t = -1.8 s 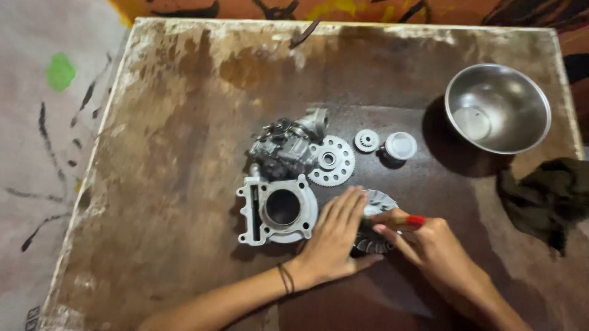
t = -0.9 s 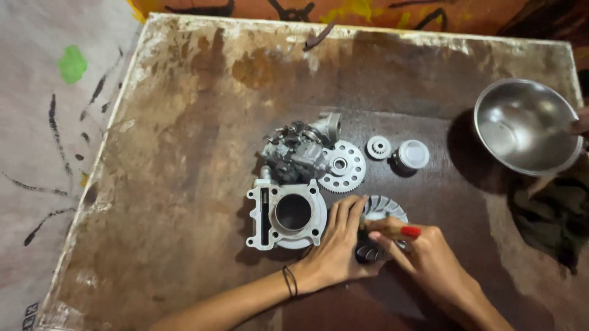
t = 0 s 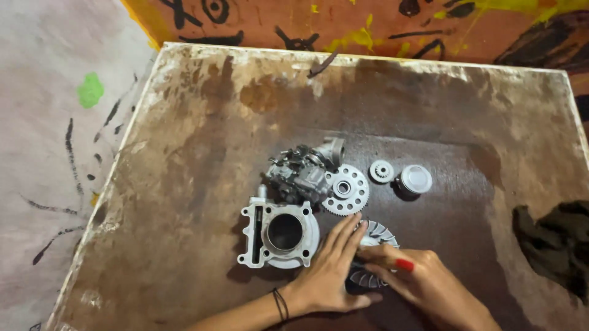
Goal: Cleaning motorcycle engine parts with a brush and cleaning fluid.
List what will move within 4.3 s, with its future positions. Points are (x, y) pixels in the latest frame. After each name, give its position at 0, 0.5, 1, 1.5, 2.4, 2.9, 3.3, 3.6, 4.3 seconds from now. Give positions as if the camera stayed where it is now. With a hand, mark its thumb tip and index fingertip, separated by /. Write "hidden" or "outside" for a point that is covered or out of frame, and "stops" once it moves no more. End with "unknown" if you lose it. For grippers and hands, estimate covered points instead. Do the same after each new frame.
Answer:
wooden paintbrush with red tip: (383, 257) (389, 262) (391, 257) (392, 254) (387, 252) (381, 240) (382, 231) (384, 227) (381, 225)
round finned pulley plate: (372, 252) (368, 251) (368, 252) (367, 251) (367, 244) (366, 228) (366, 222) stops
silver engine cylinder block: (281, 234) (281, 234) (281, 234) (281, 234) (281, 234) (281, 234) (281, 234) (281, 234) (277, 207)
grey metal carburetor: (301, 175) (301, 175) (301, 175) (301, 175) (301, 175) (301, 175) (301, 175) (301, 175) (308, 156)
left hand: (376, 300)/(361, 222) (377, 295)/(357, 218) (379, 294)/(362, 223) (377, 293)/(359, 222) (379, 282)/(357, 215) (368, 265)/(356, 212) (368, 258)/(356, 210) (363, 255)/(355, 209) (320, 221)/(315, 208)
right hand: (371, 273)/(366, 251) (382, 269)/(374, 249) (380, 270)/(374, 259) (380, 265)/(376, 259) (376, 259)/(376, 245) (369, 252)/(364, 236) (375, 238)/(373, 222) (373, 240)/(372, 229) (372, 237)/(367, 223)

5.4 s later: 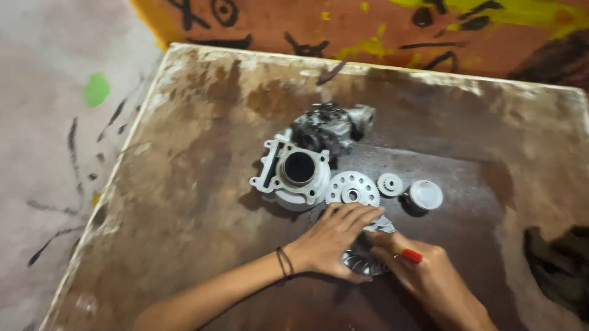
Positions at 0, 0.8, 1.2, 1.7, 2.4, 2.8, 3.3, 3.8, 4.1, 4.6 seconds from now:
wooden paintbrush with red tip: (390, 247) (404, 250) (540, 227) outside outside (563, 145) (550, 170) (416, 238) (400, 243) (380, 246)
stainless steel bowl: hidden hidden outside (586, 137) (578, 141) (544, 158) (529, 177) stops
left hand: (367, 282)/(379, 207) (368, 290)/(383, 210) (372, 285)/(387, 208) (373, 282)/(386, 209) (370, 284)/(384, 211) (370, 283)/(383, 210) (370, 286)/(384, 211) (359, 283)/(366, 207) stops
right hand: (377, 262)/(369, 244) (389, 252)/(383, 235) (498, 231)/(499, 211) outside (568, 135)/(575, 135) (537, 158)/(539, 153) (526, 174)/(533, 164) (396, 243)/(393, 229) (387, 253)/(381, 242) (372, 260)/(370, 249)

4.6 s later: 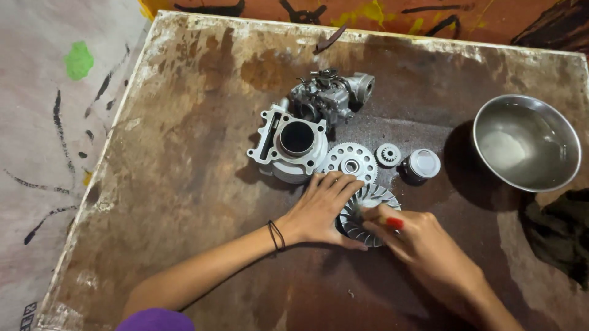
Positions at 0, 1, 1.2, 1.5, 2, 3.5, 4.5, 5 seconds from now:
wooden paintbrush with red tip: (378, 216) (392, 201) (384, 212) (388, 208) (379, 214) (387, 201) (384, 215) (383, 207)
right hand: (370, 230)/(368, 220) (387, 217)/(381, 206) (378, 228)/(370, 220) (382, 227)/(373, 216) (370, 229)/(364, 216) (381, 214)/(373, 197) (377, 230)/(364, 216) (377, 217)/(369, 203)

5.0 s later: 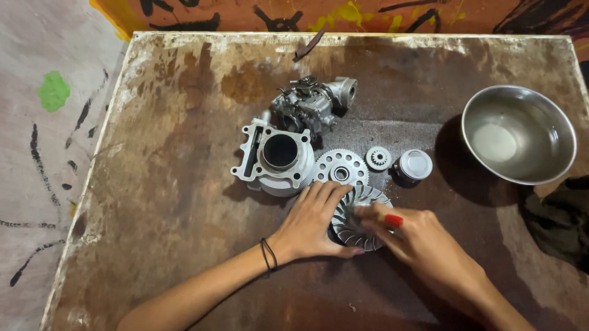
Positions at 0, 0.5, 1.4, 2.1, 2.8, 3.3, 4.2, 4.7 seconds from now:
wooden paintbrush with red tip: (375, 216) (383, 209) (372, 221) (376, 226) (378, 216) (379, 213) (378, 231) (387, 207)
right hand: (369, 227)/(360, 213) (374, 218)/(367, 201) (368, 230)/(357, 211) (372, 243)/(360, 232) (372, 228)/(362, 215) (371, 225)/(359, 212) (369, 244)/(357, 231) (377, 222)/(364, 209)

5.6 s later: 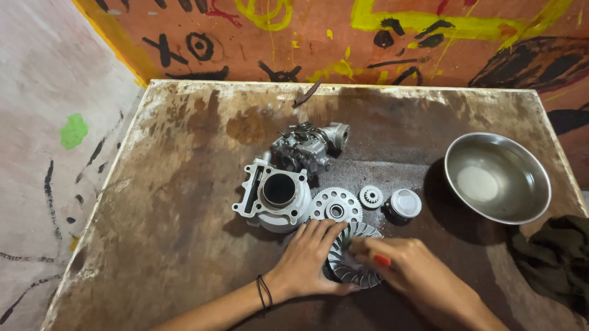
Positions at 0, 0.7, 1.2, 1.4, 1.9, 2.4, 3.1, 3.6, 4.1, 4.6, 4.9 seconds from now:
wooden paintbrush with red tip: (367, 256) (366, 264) (367, 258) (368, 249) (371, 252) (364, 260) (369, 248) (369, 248) (373, 244) (366, 259) (368, 258)
right hand: (367, 266)/(353, 244) (365, 280)/(349, 266) (367, 274)/(355, 256) (363, 260)/(350, 242) (368, 266)/(352, 252) (364, 275)/(349, 264) (363, 260)/(351, 239) (362, 262)/(350, 244) (363, 257)/(350, 246) (357, 273)/(348, 260) (362, 274)/(350, 260)

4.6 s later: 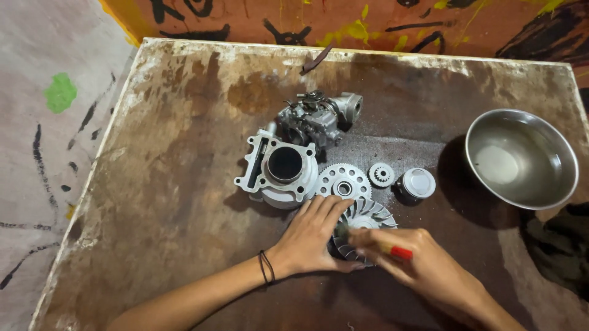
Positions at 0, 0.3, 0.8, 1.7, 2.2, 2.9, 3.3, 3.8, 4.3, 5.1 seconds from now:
wooden paintbrush with red tip: (377, 245) (379, 243) (380, 252) (400, 231) (414, 230) (407, 218) (548, 183) (552, 148) outside (559, 153)
right hand: (367, 258)/(358, 245) (372, 259)/(359, 244) (372, 265)/(356, 251) (398, 243)/(388, 228) (409, 248)/(388, 230) (406, 236)/(395, 223) (510, 178)/(504, 163) (523, 153)/(528, 147) (585, 147)/(574, 142) (559, 145)/(558, 142)

